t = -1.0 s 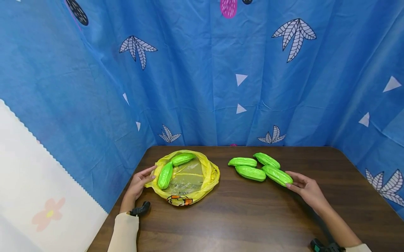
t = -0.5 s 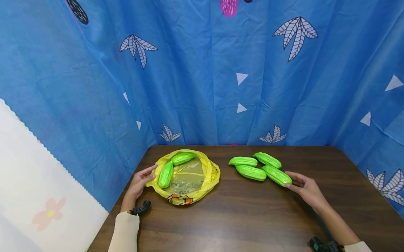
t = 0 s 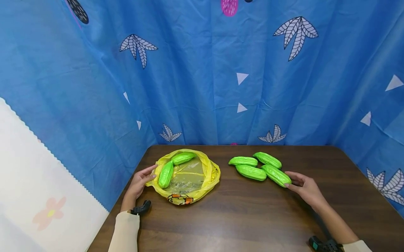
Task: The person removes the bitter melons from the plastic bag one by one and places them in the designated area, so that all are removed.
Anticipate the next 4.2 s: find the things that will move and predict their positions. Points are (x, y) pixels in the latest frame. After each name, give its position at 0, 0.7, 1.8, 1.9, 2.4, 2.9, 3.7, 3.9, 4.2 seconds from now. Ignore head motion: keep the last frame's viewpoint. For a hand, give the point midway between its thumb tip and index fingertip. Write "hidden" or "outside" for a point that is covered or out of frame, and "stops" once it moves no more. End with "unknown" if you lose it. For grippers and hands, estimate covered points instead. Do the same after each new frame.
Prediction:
right hand: (285, 179) (284, 173) (230, 172) (225, 171) (205, 174) (187, 176) (172, 177) (171, 178) (168, 178)

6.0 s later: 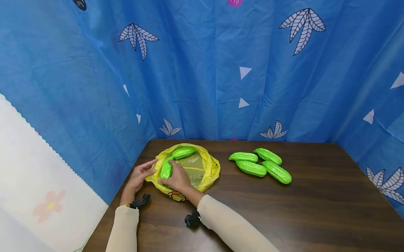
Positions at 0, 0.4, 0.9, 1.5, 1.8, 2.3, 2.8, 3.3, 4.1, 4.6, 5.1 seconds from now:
green bitter melon: (167, 169) (168, 168) (171, 167) (177, 167) (180, 166) (185, 164) (193, 162) (200, 165) (212, 168) (220, 170) (229, 173)
right hand: (162, 171) (166, 171) (169, 170) (175, 168) (180, 166) (188, 163) (197, 161) (207, 164) (221, 169) (229, 171) (238, 174)

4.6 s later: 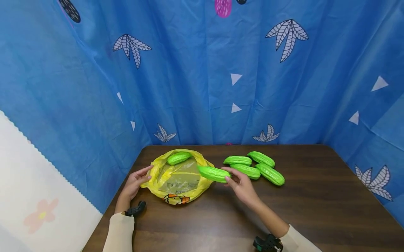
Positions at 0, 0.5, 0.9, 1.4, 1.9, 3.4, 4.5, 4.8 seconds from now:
green bitter melon: (214, 174) (223, 176) (227, 175) (231, 176) (233, 180) (236, 179) stops
right hand: (223, 174) (232, 176) (236, 176) (240, 177) (241, 179) (245, 181) (247, 181) (249, 179)

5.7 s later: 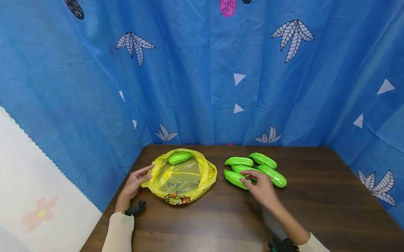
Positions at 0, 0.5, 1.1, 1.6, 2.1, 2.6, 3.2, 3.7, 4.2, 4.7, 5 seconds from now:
right hand: (241, 178) (225, 174) (200, 171) (191, 164) (186, 159) (181, 159) (177, 160) stops

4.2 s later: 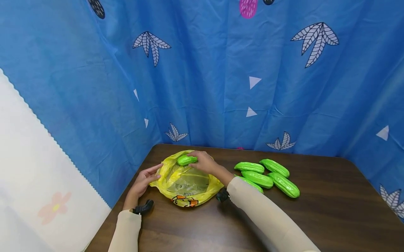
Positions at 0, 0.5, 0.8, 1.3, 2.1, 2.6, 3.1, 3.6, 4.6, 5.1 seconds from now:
green bitter melon: (187, 160) (187, 161) (187, 161) (187, 161) (189, 162) (189, 163) (188, 164) (189, 164) (195, 170) (203, 172)
right hand: (187, 162) (185, 162) (185, 162) (187, 162) (192, 161) (190, 163) (189, 165) (190, 165) (198, 172) (206, 176)

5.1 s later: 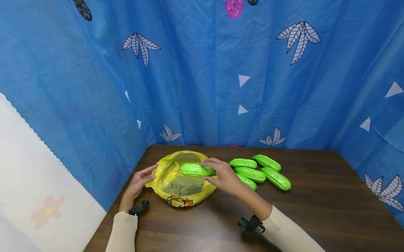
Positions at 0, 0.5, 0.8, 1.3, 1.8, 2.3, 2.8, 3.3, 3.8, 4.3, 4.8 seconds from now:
green bitter melon: (198, 170) (208, 172) (216, 175) (230, 178) (242, 180) (251, 186) (259, 188) (260, 192) stops
right hand: (200, 173) (213, 176) (221, 178) (236, 180) (249, 183) (259, 186) (267, 189) (268, 192) stops

